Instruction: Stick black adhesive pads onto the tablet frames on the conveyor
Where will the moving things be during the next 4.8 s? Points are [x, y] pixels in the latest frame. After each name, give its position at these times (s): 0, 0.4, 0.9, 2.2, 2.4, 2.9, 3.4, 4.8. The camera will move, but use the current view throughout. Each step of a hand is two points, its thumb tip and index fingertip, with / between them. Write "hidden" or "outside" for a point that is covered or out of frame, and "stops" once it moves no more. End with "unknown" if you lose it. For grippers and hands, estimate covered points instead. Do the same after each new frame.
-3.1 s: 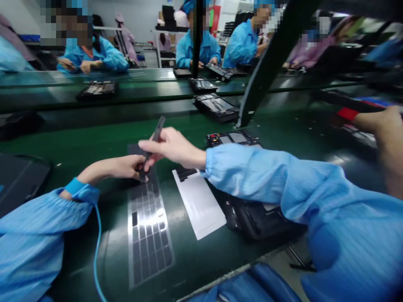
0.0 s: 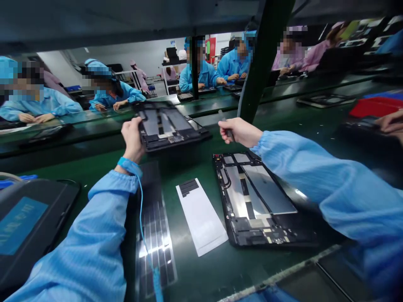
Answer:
black tweezers: [227, 128] [207, 125] hidden [208, 169] [191, 176] [214, 150] [244, 161] [158, 184]
black tablet frame: [169, 126] [126, 142] [76, 152] stops
black tablet frame: [213, 125] [213, 125] [185, 129] [249, 190] stops
left hand: [138, 117]/[139, 124] [135, 138]/[136, 139] [168, 130]/[167, 138] [190, 191]/[189, 191] [187, 191]/[183, 189] [192, 186]/[193, 186] [210, 189]/[218, 180] [158, 193]/[161, 187]
right hand: [217, 124]/[223, 130] [202, 129]/[204, 131] [196, 120]/[199, 124] [197, 180]/[202, 183] [185, 188]/[187, 186] [199, 165]/[209, 167] [227, 165]/[235, 172] [150, 192]/[155, 192]

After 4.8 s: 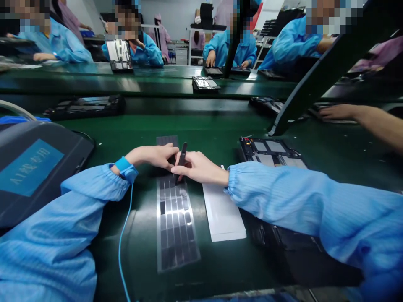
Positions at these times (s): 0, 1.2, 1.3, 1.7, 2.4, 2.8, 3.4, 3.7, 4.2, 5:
black tweezers: [181, 160] [280, 153] [275, 161] [268, 154] [286, 148] [279, 150] [285, 148] [266, 148] [266, 145] [272, 141]
left hand: [176, 169]/[178, 164] [208, 163]/[202, 160] [232, 170]/[228, 168] [255, 184]/[250, 191] [256, 183]/[247, 190] [259, 182]/[247, 190] [245, 178]/[242, 185] [242, 179]/[244, 176] [242, 187]/[250, 189] [243, 192]/[247, 198]
right hand: [172, 167]/[177, 169] [261, 143]/[272, 158] [261, 156]/[273, 169] [259, 148]/[265, 160] [275, 150]/[269, 156] [271, 148]/[267, 154] [270, 145]/[274, 155] [254, 147]/[259, 155] [254, 146]/[260, 153] [261, 141]/[264, 146]

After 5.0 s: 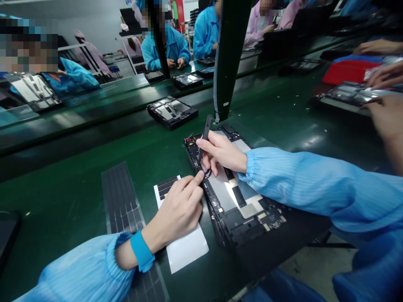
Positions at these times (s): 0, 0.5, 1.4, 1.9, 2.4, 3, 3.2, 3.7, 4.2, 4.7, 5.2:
black tweezers: [205, 138] [204, 140] [215, 98] [177, 109] [213, 130] [323, 194] [322, 209] [241, 138] [168, 185] [163, 186] [235, 153]
black tablet frame: [234, 185] [234, 185] [139, 125] [63, 150] [11, 169] stops
black tablet frame: [172, 112] [172, 112] [172, 112] [172, 112] [139, 118] [255, 177] [249, 178] [238, 186] stops
left hand: [197, 200]/[201, 205] [205, 217]/[208, 213] [91, 111]/[91, 116] [97, 135]/[102, 137] [127, 122]/[124, 126] [171, 206]/[178, 187] [174, 205]/[181, 191] [168, 194]/[179, 188] [169, 194]/[172, 199] [168, 195]/[172, 198] [188, 192]/[192, 189]
right hand: [195, 142]/[201, 145] [195, 137]/[202, 144] [204, 105]/[210, 114] [177, 117]/[177, 114] [159, 106]/[165, 110] [310, 199]/[317, 214] [301, 206]/[306, 216] [220, 148]/[229, 172] [160, 202]/[167, 196] [155, 205]/[165, 199] [210, 161]/[227, 164]

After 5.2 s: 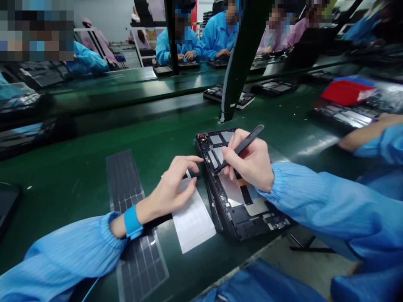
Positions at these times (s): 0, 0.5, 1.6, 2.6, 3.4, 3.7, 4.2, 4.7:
black tweezers: [242, 146] [236, 151] [127, 178] [220, 146] [217, 140] [218, 138] [220, 139] [219, 142]
left hand: [194, 179]/[198, 176] [195, 187]/[203, 184] [127, 199]/[133, 184] [169, 164]/[168, 160] [197, 194]/[203, 198] [196, 193]/[202, 199] [202, 199]/[209, 203] [217, 212]/[224, 205]
right hand: [218, 151]/[234, 155] [216, 155]/[230, 162] [116, 191]/[119, 189] [208, 148]/[218, 157] [206, 143]/[213, 151] [206, 142]/[212, 150] [210, 138]/[215, 143] [209, 138]/[214, 144]

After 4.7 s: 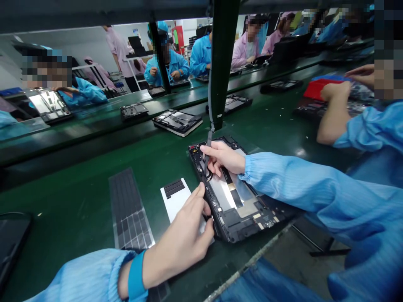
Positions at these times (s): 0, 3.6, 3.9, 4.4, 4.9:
black tweezers: [208, 151] [298, 174] [237, 150] [173, 182] [213, 149]
black tablet frame: [233, 187] [58, 166] stops
black tablet frame: [178, 122] [240, 179] [231, 184] stops
left hand: [210, 217]/[217, 210] [182, 200]/[184, 187] [175, 192]/[183, 188] [174, 190]/[172, 197] [180, 187]/[182, 187]
right hand: [198, 149]/[203, 154] [280, 179]/[281, 178] [219, 155]/[228, 175] [168, 195]/[170, 194] [198, 155]/[210, 158]

